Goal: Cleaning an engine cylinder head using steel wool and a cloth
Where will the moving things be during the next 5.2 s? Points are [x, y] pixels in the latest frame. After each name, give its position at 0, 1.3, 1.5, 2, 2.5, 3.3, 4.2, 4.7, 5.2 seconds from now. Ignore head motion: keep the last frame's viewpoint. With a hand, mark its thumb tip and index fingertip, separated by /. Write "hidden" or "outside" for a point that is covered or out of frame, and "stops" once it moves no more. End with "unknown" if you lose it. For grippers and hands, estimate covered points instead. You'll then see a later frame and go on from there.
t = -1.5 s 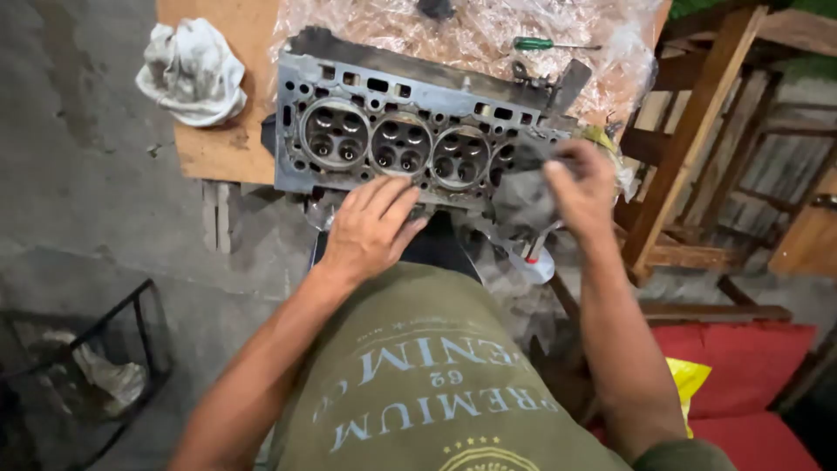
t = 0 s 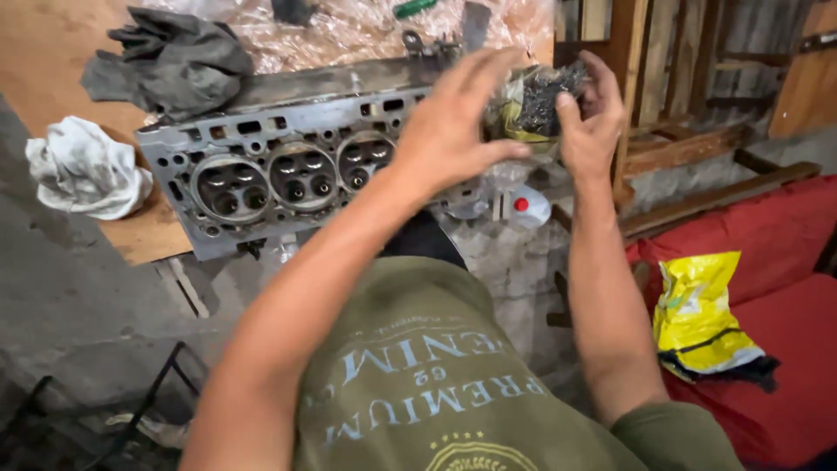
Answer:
steel wool with plastic bag: [539, 105] [495, 304] [472, 336] [467, 329] [489, 319] [511, 188] [513, 144] [506, 207] [516, 148]
left hand: [530, 156]/[521, 51] [477, 343]/[468, 264] [455, 368]/[454, 300] [449, 377]/[437, 293] [469, 360]/[465, 303] [405, 220]/[390, 144] [406, 205]/[387, 125] stops
right hand: [563, 91]/[584, 53] [549, 302]/[586, 289] [516, 326]/[508, 307] [462, 340]/[505, 306] [500, 337]/[522, 303] [459, 192]/[489, 146] [477, 139]/[496, 123] [476, 200]/[501, 172] [478, 140]/[492, 126]

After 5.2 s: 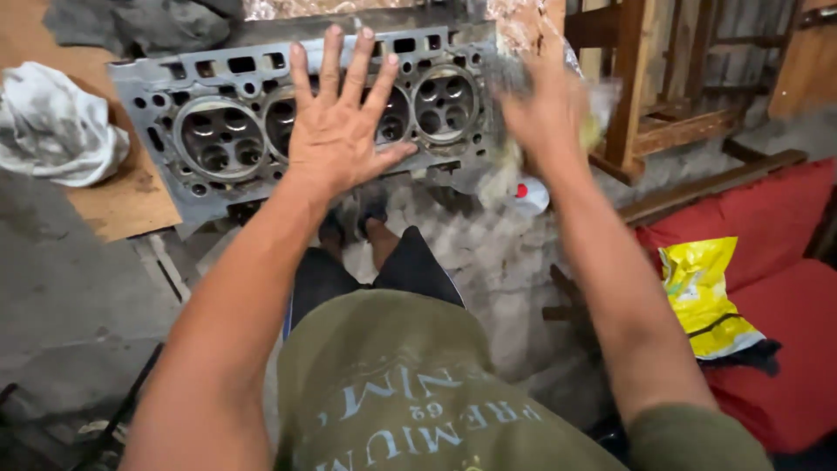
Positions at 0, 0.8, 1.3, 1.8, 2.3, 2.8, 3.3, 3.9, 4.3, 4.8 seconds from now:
steel wool with plastic bag: [534, 94] [536, 131] [535, 55] [532, 109] [531, 35] [526, 36] [536, 66] [502, 57] [480, 59] [472, 66]
right hand: [493, 84]/[508, 69] [505, 119]/[495, 95] [498, 62]/[503, 34] [505, 121]/[497, 90] [513, 61]/[494, 16] [524, 40]/[491, 25] [516, 69]/[511, 66] [489, 45]/[462, 44] [445, 62]/[448, 56] [454, 74]/[443, 61]

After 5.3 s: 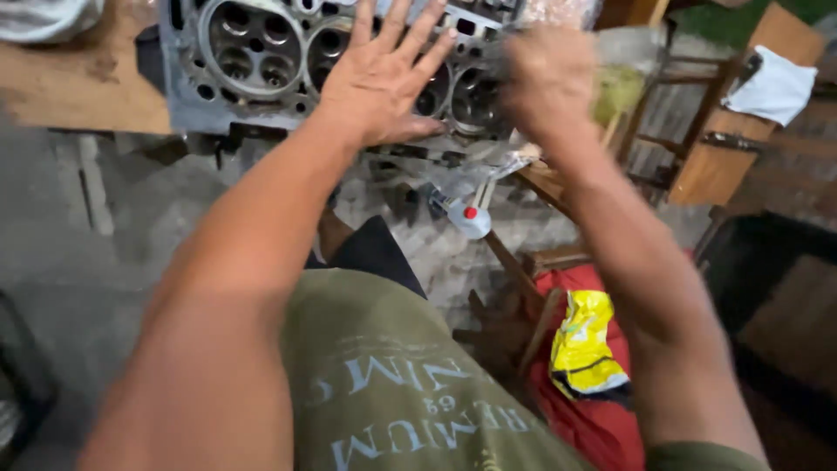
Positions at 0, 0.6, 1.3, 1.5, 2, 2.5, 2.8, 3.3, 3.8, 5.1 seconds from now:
steel wool with plastic bag: [543, 68] [490, 81] [562, 169] [520, 135] [499, 157] [523, 173] [518, 177] [521, 174] [491, 174] [490, 326]
left hand: [444, 126]/[452, 29] [416, 123]/[437, 8] [354, 128]/outside [341, 109]/outside [356, 126]/outside [351, 122]/outside [359, 125]/outside [350, 116]/outside [356, 127]/outside [472, 364]/[471, 297]
right hand: [520, 63]/[517, 63] [453, 69]/[464, 84] [512, 172]/[532, 174] [509, 134]/[502, 141] [483, 131]/[479, 138] [490, 164]/[499, 156] [492, 169]/[497, 153] [499, 164]/[512, 143] [487, 166]/[491, 141] [512, 346]/[531, 343]

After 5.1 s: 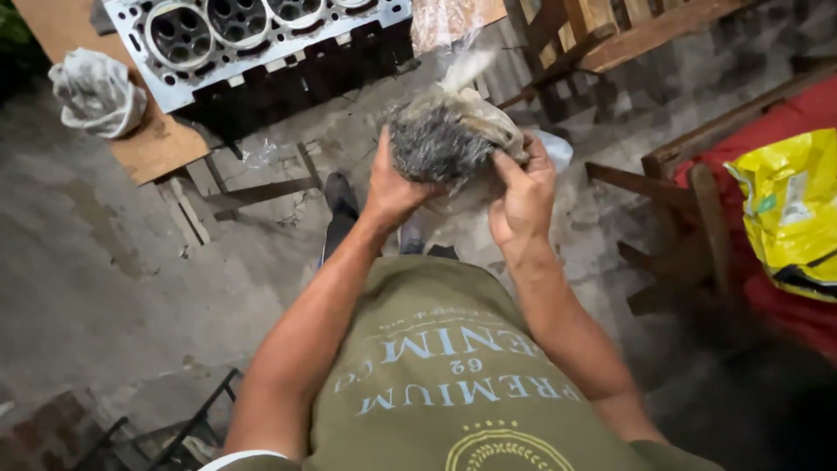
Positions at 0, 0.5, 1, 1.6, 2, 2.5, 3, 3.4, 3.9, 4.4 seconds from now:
steel wool with plastic bag: [447, 137] [417, 174] [296, 202] [133, 238] [143, 248] [166, 254] [299, 99] [405, 12] outside outside
left hand: [453, 186]/[409, 119] [410, 204]/[380, 142] [301, 229]/[283, 184] outside/[105, 211] [22, 262]/[40, 197] [63, 263]/[136, 190] [252, 86]/[266, 57] outside outside outside
right hand: [495, 153]/[510, 135] [469, 132]/[449, 123] [291, 186]/[301, 175] [183, 210]/[187, 185] [164, 227]/[208, 200] [193, 249]/[207, 204] [315, 132]/[329, 112] [379, 40]/[401, 27] outside outside

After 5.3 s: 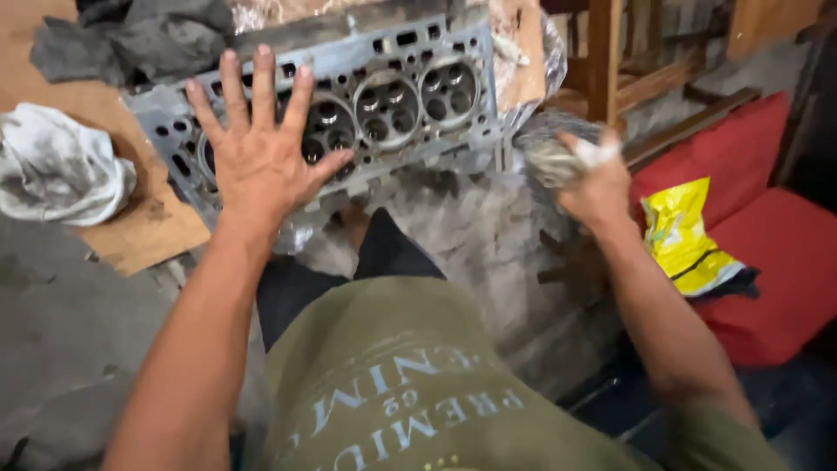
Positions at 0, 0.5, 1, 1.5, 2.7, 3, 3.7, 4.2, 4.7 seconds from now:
steel wool with plastic bag: [560, 150] [529, 87] [409, 65] [439, 69] [545, 120] [438, 145] [497, 136] [492, 119] [498, 123]
left hand: [359, 153]/[314, 63] [359, 154]/[314, 63] [358, 153]/[315, 65] [357, 157]/[315, 67] [320, 170]/[285, 92] [317, 170]/[284, 91] [322, 167]/[285, 87] [326, 171]/[289, 92] [327, 168]/[285, 85]
right hand: [552, 175]/[565, 129] [505, 103]/[516, 54] [409, 55]/[435, 15] [440, 41]/[453, 30] [513, 131]/[534, 87] [427, 142]/[458, 108] [486, 136]/[514, 110] [484, 145]/[498, 102] [511, 144]/[513, 106]

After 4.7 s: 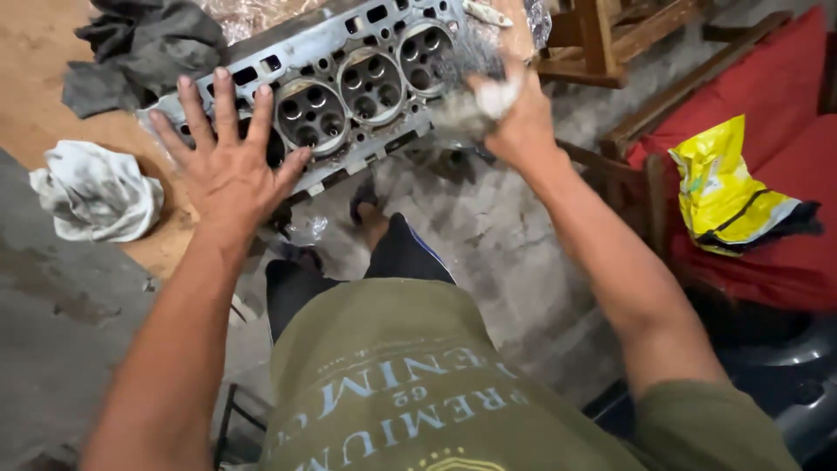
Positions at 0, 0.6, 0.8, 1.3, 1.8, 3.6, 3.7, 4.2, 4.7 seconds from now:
steel wool with plastic bag: [473, 84] [492, 84] [472, 15] [468, 29] [523, 114] [312, 64] [317, 69] [228, 119] [375, 47]
left hand: [315, 152]/[266, 84] [308, 151]/[267, 86] [312, 153]/[270, 89] [312, 154]/[268, 88] [315, 155]/[272, 90] [282, 218]/[184, 182] [283, 219]/[187, 183] [282, 214]/[188, 184] [264, 212]/[153, 158]
right hand: [491, 101]/[485, 64] [499, 106]/[486, 58] [470, 48]/outside [492, 59]/[463, 9] [531, 137]/[513, 90] [364, 96]/[299, 64] [318, 95]/[295, 50] [267, 129]/[219, 103] [395, 89]/outside

